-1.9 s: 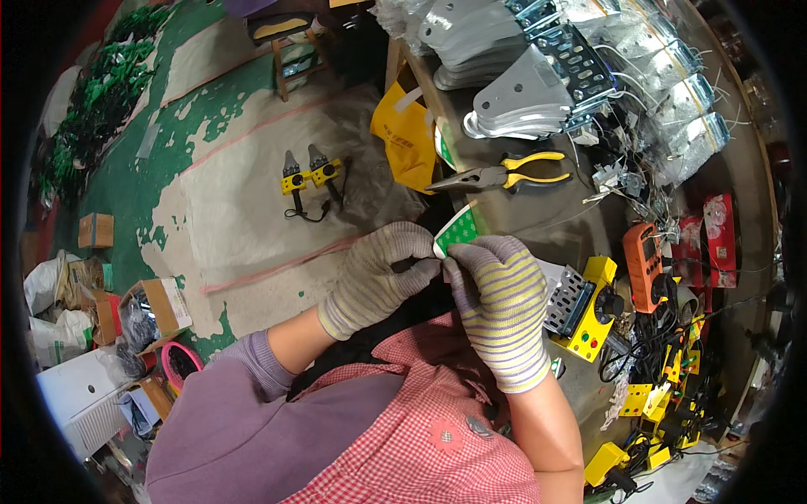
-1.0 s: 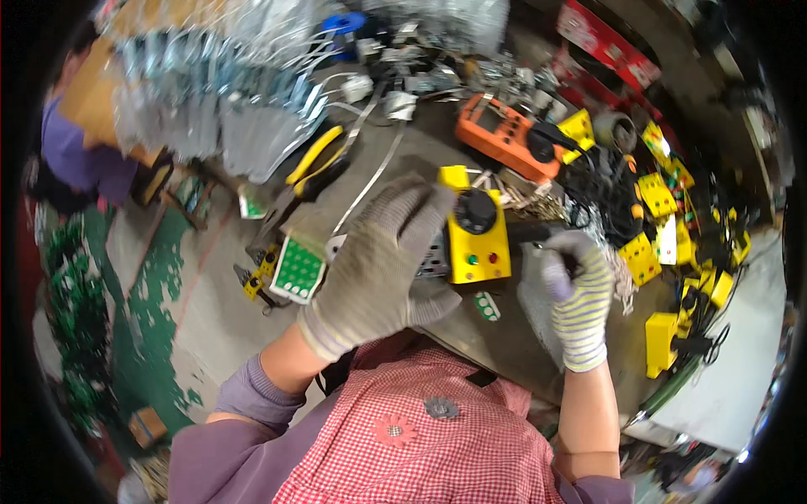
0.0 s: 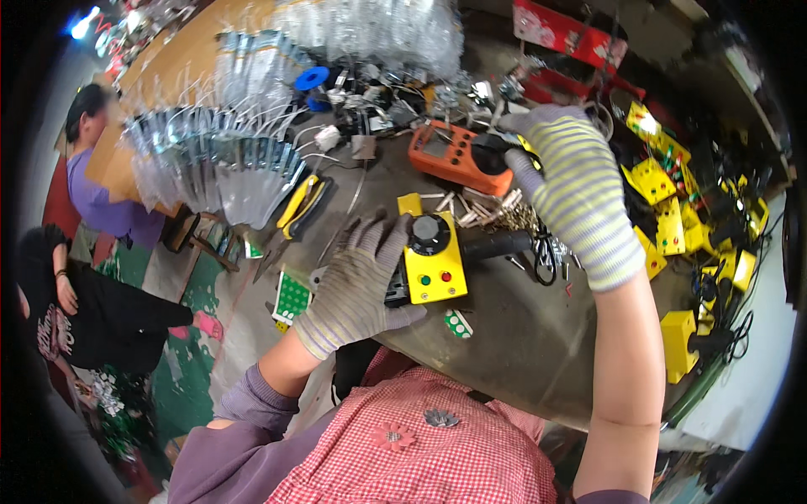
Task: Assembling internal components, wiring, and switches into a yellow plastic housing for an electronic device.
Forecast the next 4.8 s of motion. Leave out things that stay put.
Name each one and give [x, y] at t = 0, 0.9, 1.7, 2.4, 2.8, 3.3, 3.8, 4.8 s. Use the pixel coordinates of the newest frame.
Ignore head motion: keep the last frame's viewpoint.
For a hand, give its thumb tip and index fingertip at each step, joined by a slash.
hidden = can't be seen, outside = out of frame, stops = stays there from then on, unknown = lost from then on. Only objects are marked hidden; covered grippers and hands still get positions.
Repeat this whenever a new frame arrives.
assembled yellow pipe welder with dial: [432, 256] [265, 359] [253, 318] [258, 343] [258, 343] hidden hidden hidden
metal heating plate with perforated bracket: hidden hidden hidden hidden hidden [367, 269] [398, 305] [405, 307]
left hand: [420, 305]/[400, 214] [275, 355]/[276, 326] [250, 324]/[250, 326] [277, 355]/[280, 359] [245, 221]/[219, 212] [351, 306]/[338, 247] [471, 354]/[496, 309] [469, 363]/[515, 327]
right hand: [522, 151]/[517, 124] [226, 330]/[211, 292] [409, 339]/[407, 334] [402, 337]/[399, 332] [398, 355]/[381, 344] [540, 280]/[533, 264] [582, 188]/[581, 184] [504, 374]/[505, 359]

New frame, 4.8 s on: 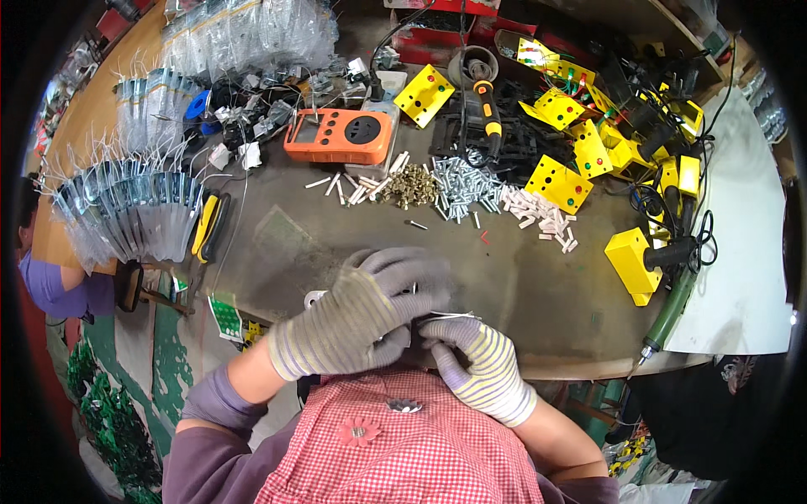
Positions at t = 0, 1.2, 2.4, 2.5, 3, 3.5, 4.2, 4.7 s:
metal heating plate with perforated bracket: [318, 300] [436, 313] [446, 313] [441, 312] [449, 300] [453, 304] [441, 311] [456, 315]
open yellow housing with black handle: [633, 265] [633, 265] [633, 265] [633, 265] [633, 265] [633, 265] [633, 265] [736, 241]
black plastic spacer plate: [417, 338] [393, 318] [415, 316] [412, 315] [413, 316] [396, 310] [394, 313] hidden
left hand: [401, 341]/[435, 293] [400, 362]/[404, 260] [420, 358]/[410, 260] [417, 358]/[408, 258] [415, 352]/[415, 264] [414, 360]/[421, 273] [413, 364]/[403, 264] [395, 300]/[405, 245]
right hand: [441, 344]/[435, 328] [541, 270]/[541, 265] [430, 228]/[413, 209] [440, 255]/[431, 236] [431, 351]/[431, 333] [429, 357]/[420, 331] [658, 271]/[667, 278] [778, 226]/[755, 187]

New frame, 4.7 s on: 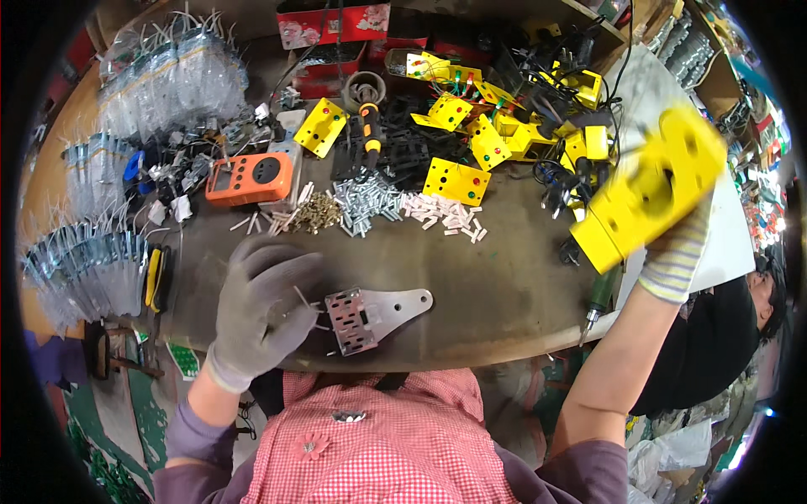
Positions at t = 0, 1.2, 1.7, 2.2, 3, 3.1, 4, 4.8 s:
metal heating plate with perforated bracket: [369, 316] [418, 301] [415, 302] [365, 313] stops
open yellow housing with black handle: [649, 186] [266, 286] [289, 305] [303, 331] [299, 334] [302, 334] [305, 337] [304, 341]
green electric screwdriver: [601, 292] [601, 292] [601, 292] [624, 242] [498, 281] [476, 276] [458, 273] [454, 274]
left hand: [313, 311]/[311, 262] [236, 276]/[230, 244] [246, 299]/[242, 270] [266, 333]/[257, 297] [283, 380]/[269, 276] [294, 373]/[276, 269] [299, 371]/[290, 276] [303, 376]/[286, 283]
right hand: [703, 159]/[668, 131] [326, 310]/[327, 296] [325, 310]/[324, 296] [604, 267]/[626, 245] [555, 247]/[527, 229] [533, 246]/[508, 231] [508, 242]/[489, 232] [503, 243]/[485, 231]

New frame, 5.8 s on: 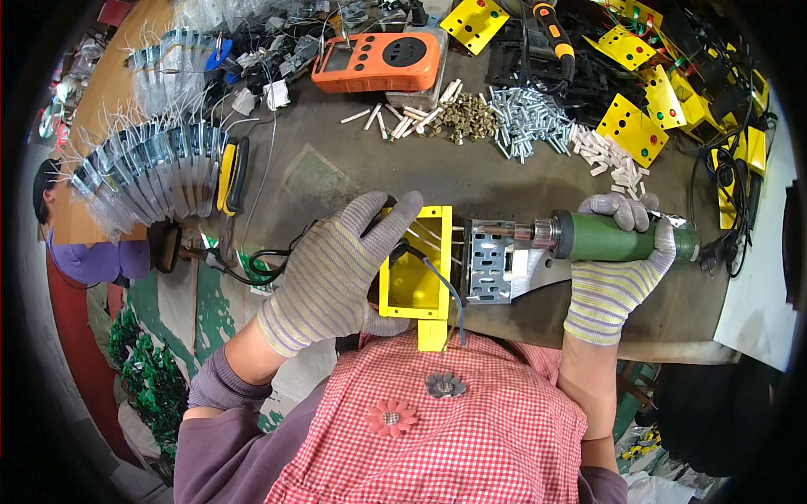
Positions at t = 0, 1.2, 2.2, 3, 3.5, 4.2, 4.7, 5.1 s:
metal heating plate with perforated bracket: [504, 265] [508, 258] [509, 261] [530, 258] [514, 247] [563, 264] [574, 260] [548, 267]
open yellow housing with black handle: [416, 267] [416, 270] [419, 273] [405, 231] [413, 254] [412, 228] [408, 228] [450, 210]
green electric screwdriver: [612, 238] [608, 301] [598, 300] [623, 296] [664, 303] [651, 306] [649, 302] [643, 312]
left hand: [403, 310]/[415, 195] [395, 310]/[432, 198] [400, 314]/[444, 206] [485, 310]/[494, 303] [545, 305]/[539, 285] [523, 258]/[527, 245] [540, 266]/[555, 254] [467, 294]/[489, 287]
right hand: [672, 226]/[656, 206] [669, 293]/[654, 263] [657, 286]/[640, 252] [677, 289]/[651, 292] [712, 309]/[708, 288] [697, 306]/[695, 278] [696, 306]/[692, 268] [697, 308]/[671, 313]

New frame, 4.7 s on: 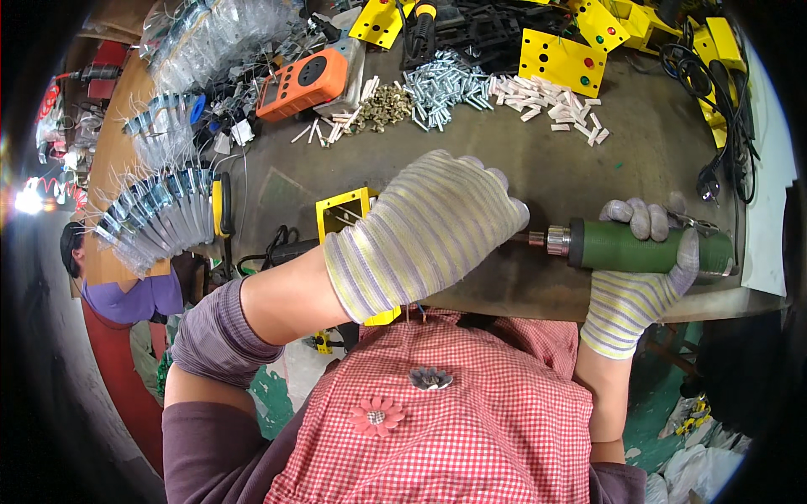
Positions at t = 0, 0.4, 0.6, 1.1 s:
metal heating plate with perforated bracket: [517, 214] [452, 223] stops
open yellow housing with black handle: [343, 217] [367, 192] [363, 194] [354, 198]
green electric screwdriver: [634, 248] [631, 261] [609, 252] [580, 247]
left hand: [487, 230]/[505, 214] [404, 268]/[420, 257] [389, 276]/[394, 266] [402, 277]/[391, 260]
right hand: [696, 241]/[680, 195] [699, 244]/[668, 257] [689, 232]/[664, 200] [655, 227]/[624, 168]

